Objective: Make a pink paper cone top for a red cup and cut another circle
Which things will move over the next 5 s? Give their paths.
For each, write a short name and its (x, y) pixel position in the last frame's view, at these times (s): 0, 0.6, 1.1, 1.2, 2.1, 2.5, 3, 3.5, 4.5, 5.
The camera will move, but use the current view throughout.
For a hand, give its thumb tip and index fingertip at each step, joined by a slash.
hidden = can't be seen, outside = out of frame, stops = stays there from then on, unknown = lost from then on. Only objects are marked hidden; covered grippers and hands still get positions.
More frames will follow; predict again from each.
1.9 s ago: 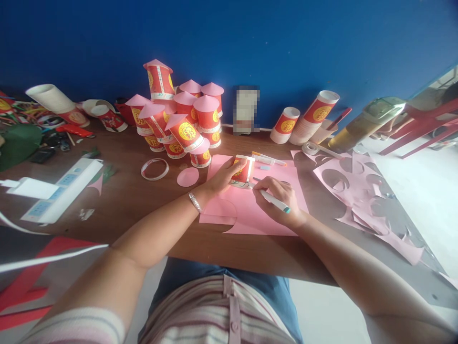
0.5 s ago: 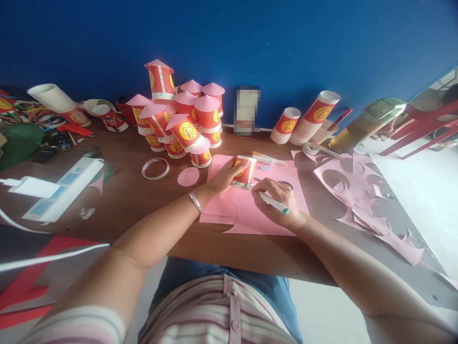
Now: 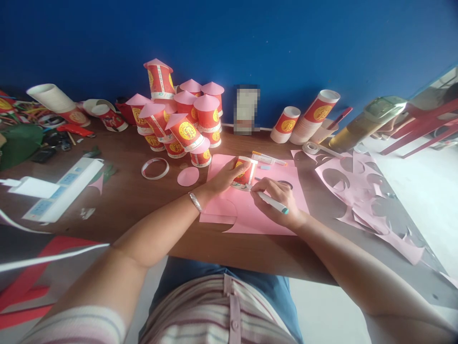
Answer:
left hand: (253, 160)/(247, 169) (252, 160)/(249, 169) (250, 156)/(243, 170) (249, 156)/(245, 169) (242, 153)/(244, 167) (247, 158)/(245, 169) (252, 162)/(242, 173) stops
right hand: (257, 189)/(255, 195) (256, 191)/(255, 199) (258, 191)/(258, 198) (258, 192)/(257, 198) (251, 199)/(250, 205) (249, 200)/(248, 206) (255, 191)/(254, 196) stops

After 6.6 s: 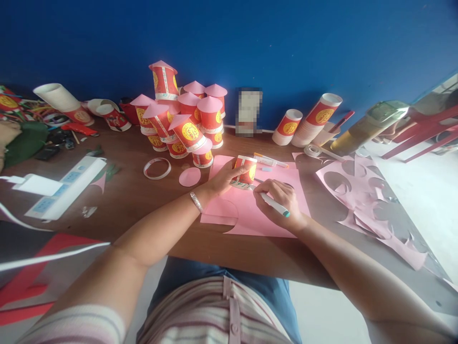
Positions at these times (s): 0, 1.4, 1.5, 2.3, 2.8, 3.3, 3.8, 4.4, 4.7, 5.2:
right hand: (260, 190)/(259, 198) (256, 193)/(255, 201) (256, 193)/(254, 201) (258, 194)/(256, 202) (255, 193)/(254, 200) (260, 191)/(258, 199) (256, 197)/(253, 204) (251, 200)/(249, 205) (255, 193)/(253, 198) (254, 192)/(254, 198)

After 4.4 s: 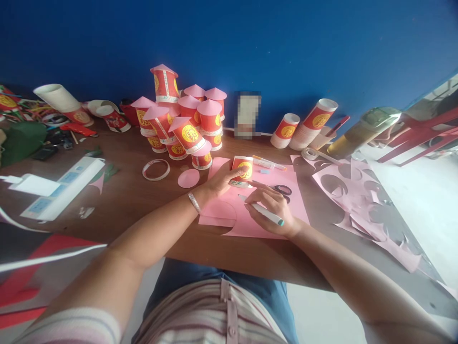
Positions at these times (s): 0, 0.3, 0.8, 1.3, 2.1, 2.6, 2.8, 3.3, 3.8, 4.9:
white marker with green end: (267, 213) (271, 207) (270, 205) (272, 203) (270, 205) (272, 206) (276, 205) (269, 207) stops
right hand: (250, 202)/(247, 207) (253, 194)/(251, 200) (252, 194)/(252, 200) (256, 192)/(255, 197) (254, 193)/(253, 200) stops

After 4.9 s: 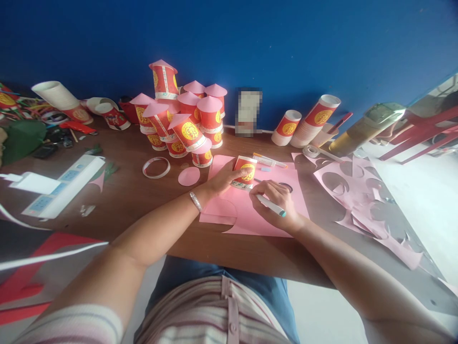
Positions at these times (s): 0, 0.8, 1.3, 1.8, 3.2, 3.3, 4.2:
left hand: (256, 168)/(248, 173) (255, 169)/(249, 173) (255, 169)/(249, 170) (255, 169)/(249, 169) (248, 161)/(246, 168) (247, 160)/(245, 169) (251, 166)/(246, 169)

